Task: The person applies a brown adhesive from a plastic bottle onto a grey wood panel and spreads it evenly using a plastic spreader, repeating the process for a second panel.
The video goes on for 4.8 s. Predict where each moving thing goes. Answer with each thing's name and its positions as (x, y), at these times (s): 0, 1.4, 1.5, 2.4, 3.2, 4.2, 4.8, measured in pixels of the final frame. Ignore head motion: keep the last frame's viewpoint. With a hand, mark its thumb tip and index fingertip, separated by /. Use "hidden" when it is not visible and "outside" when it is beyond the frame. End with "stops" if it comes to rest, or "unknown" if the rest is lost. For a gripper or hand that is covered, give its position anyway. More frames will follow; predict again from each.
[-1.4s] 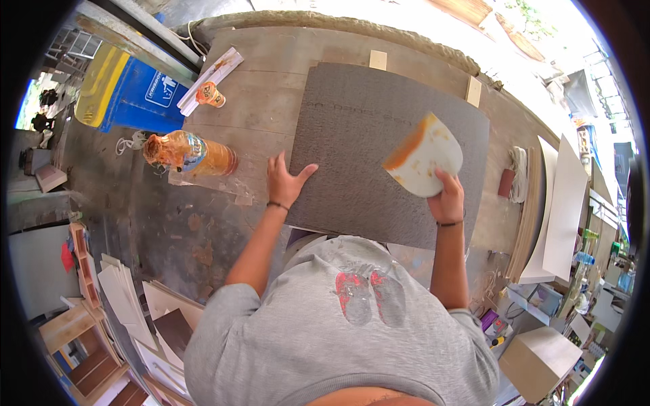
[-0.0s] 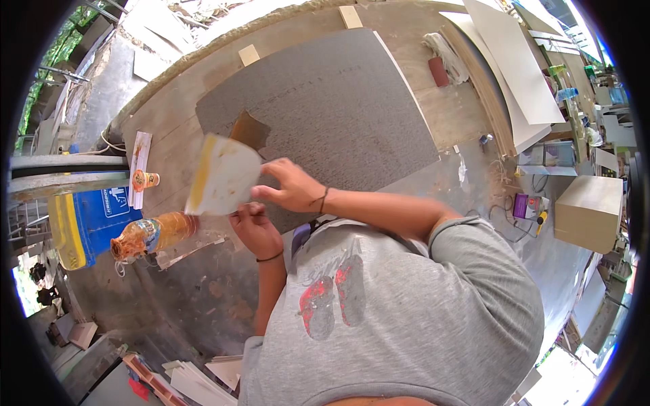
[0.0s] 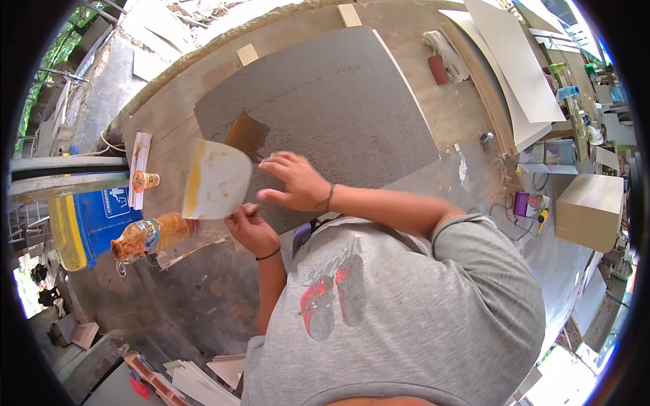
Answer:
white plastic spreader: (216, 181) (212, 194) (205, 196) (399, 69) (439, 90) (449, 97) (397, 87)
plastic bottle of brown adhesive: (154, 235) (154, 235) (154, 235) (149, 233) (184, 170) (201, 115) (196, 132)
left hand: (234, 208)/(237, 204) (230, 217)/(235, 217) (229, 219)/(234, 218) (161, 217)/(135, 244) (186, 192)/(165, 164) (184, 135)/(187, 104) (201, 157)/(174, 103)
right hand: (265, 193)/(261, 168) (412, 29)/(426, 25) (403, 33)/(409, 26) (418, 82)/(409, 68) (451, 106)/(451, 89) (457, 113)/(454, 103) (345, 76)/(326, 53)

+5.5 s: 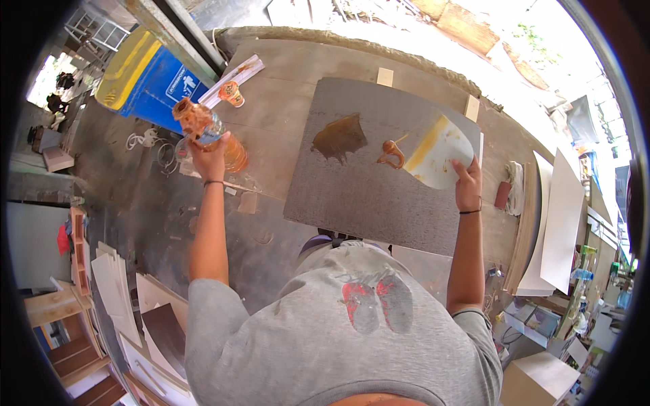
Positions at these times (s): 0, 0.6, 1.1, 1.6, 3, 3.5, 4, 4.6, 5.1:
white plastic spreader: (441, 153) (437, 173) (443, 182) (439, 169) (382, 155) (294, 97) (341, 108) (345, 75) (389, 157)
plastic bottle of brown adhesive: (210, 134) (205, 149) stops
left hand: (229, 134)/(197, 129) (264, 182)/(243, 182) (302, 164)/(293, 163) (300, 163)/(296, 166) (336, 173)/(301, 168) (337, 173)/(302, 167) (336, 175)/(301, 170) stops
right hand: (454, 160)/(458, 145) (449, 179)/(452, 169) (454, 188)/(456, 175) (453, 174)/(454, 161) (392, 142)/(385, 133) (309, 95)/(303, 77) (350, 101)/(341, 87) (354, 82)/(356, 58) (398, 154)/(401, 139)

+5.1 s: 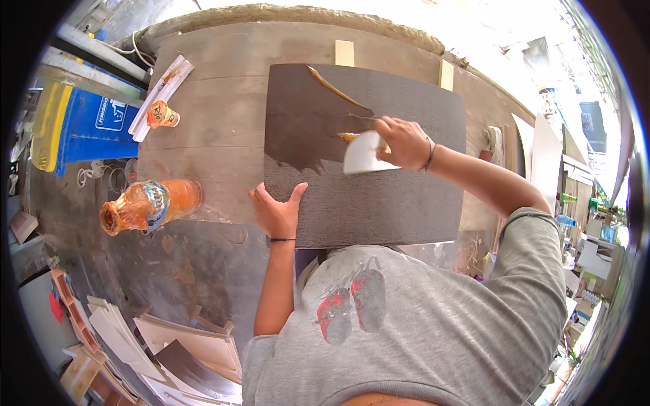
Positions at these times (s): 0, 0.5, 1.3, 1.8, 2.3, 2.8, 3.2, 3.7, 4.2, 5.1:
white plastic spreader: (368, 153) (323, 24) (387, 53) (396, 42) (421, 140) (445, 60) (471, 106) (447, 151) (451, 155) (459, 159)
left hand: (306, 186)/(263, 186) (305, 186)/(262, 185) (298, 185)/(255, 186) (292, 187)/(250, 186) (291, 187)/(249, 188) (287, 186)/(244, 182) (327, 202)/(287, 178) (383, 235)/(368, 194) (383, 238)/(378, 196) (381, 247)/(385, 197)
right hand: (378, 148)/(379, 131) (338, 30)/(344, 9) (398, 63)/(399, 38) (402, 45)/(410, 28) (429, 136)/(432, 123) (451, 65)/(464, 50) (472, 112)/(475, 100) (451, 156)/(452, 147) (455, 158)/(451, 150) (463, 162)/(456, 154)

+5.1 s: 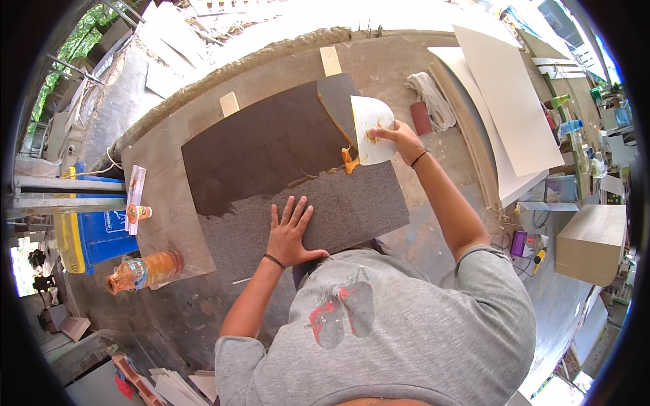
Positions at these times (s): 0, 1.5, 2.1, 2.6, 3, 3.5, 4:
white plastic spreader: (373, 130) (345, 69) (374, 107) (387, 76) (348, 157) (352, 173) (382, 133)
right hand: (372, 132)/(372, 126) (351, 69)/(360, 49) (370, 108)/(383, 96) (391, 82)/(403, 70) (361, 149)/(369, 134) (362, 168)/(371, 154) (395, 122)/(410, 105)

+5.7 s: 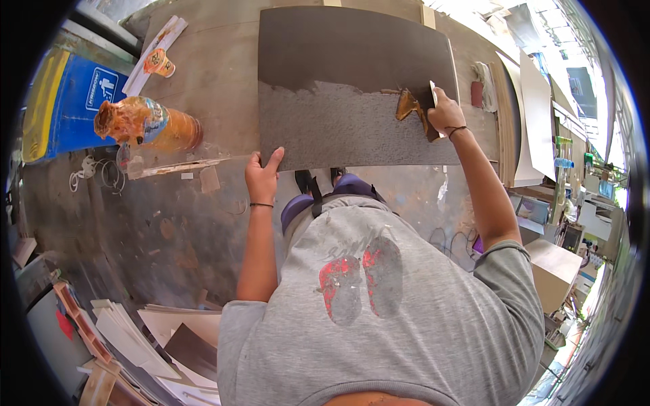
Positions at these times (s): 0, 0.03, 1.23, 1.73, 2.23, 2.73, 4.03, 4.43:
white plastic spreader: (436, 103) (436, 103) (227, 84) (318, 121) (300, 92) (258, 164) (275, 45) (257, 171)
grey wood-grain panel: (355, 89) (354, 89) (350, 80) (354, 80) (348, 79) (347, 83) (348, 93) (344, 75)
left hand: (282, 150)/(273, 156) (281, 150)/(272, 156) (286, 157)/(278, 158) (286, 157)/(279, 156) (286, 158)/(277, 161) (370, 161)/(373, 166) (363, 152)/(370, 169) (369, 153)/(373, 164)
right hand: (436, 108)/(437, 91) (435, 108)/(436, 91) (235, 99)/(237, 90) (333, 137)/(314, 113) (314, 112)/(309, 97) (285, 173)/(266, 164) (292, 49)/(278, 46) (291, 168)/(272, 167)

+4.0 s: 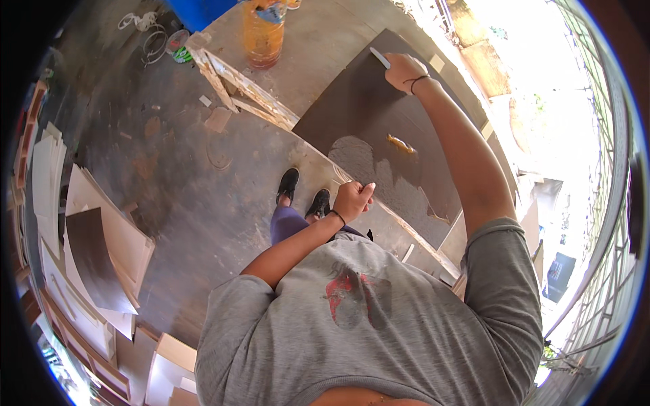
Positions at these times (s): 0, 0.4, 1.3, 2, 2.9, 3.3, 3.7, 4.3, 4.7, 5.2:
white plastic spreader: (381, 58) (292, 126) (317, 147) (333, 191) (393, 182) (433, 167) (437, 160) (399, 204) (377, 233) (420, 194)
grey wood-grain panel: (391, 137) (397, 122) (393, 134) (397, 143) (401, 138) (401, 136) (399, 141) (402, 148) (412, 146) (409, 148)
left hand: (373, 184)/(367, 202) (375, 190)/(370, 202) (380, 208)/(375, 200) (397, 213)/(391, 220) (404, 219)/(400, 230) (405, 217)/(398, 238) (405, 222)/(397, 239) (346, 177)/(347, 183) (340, 173)/(341, 173) (418, 234)/(405, 248)
right hand: (389, 70)/(381, 61) (320, 145)/(303, 134) (331, 176)/(327, 160) (357, 211)/(343, 194) (411, 208)/(404, 187) (448, 187)/(438, 168) (452, 174)/(438, 161) (405, 226)/(402, 212) (401, 243)/(390, 226) (432, 208)/(422, 194)

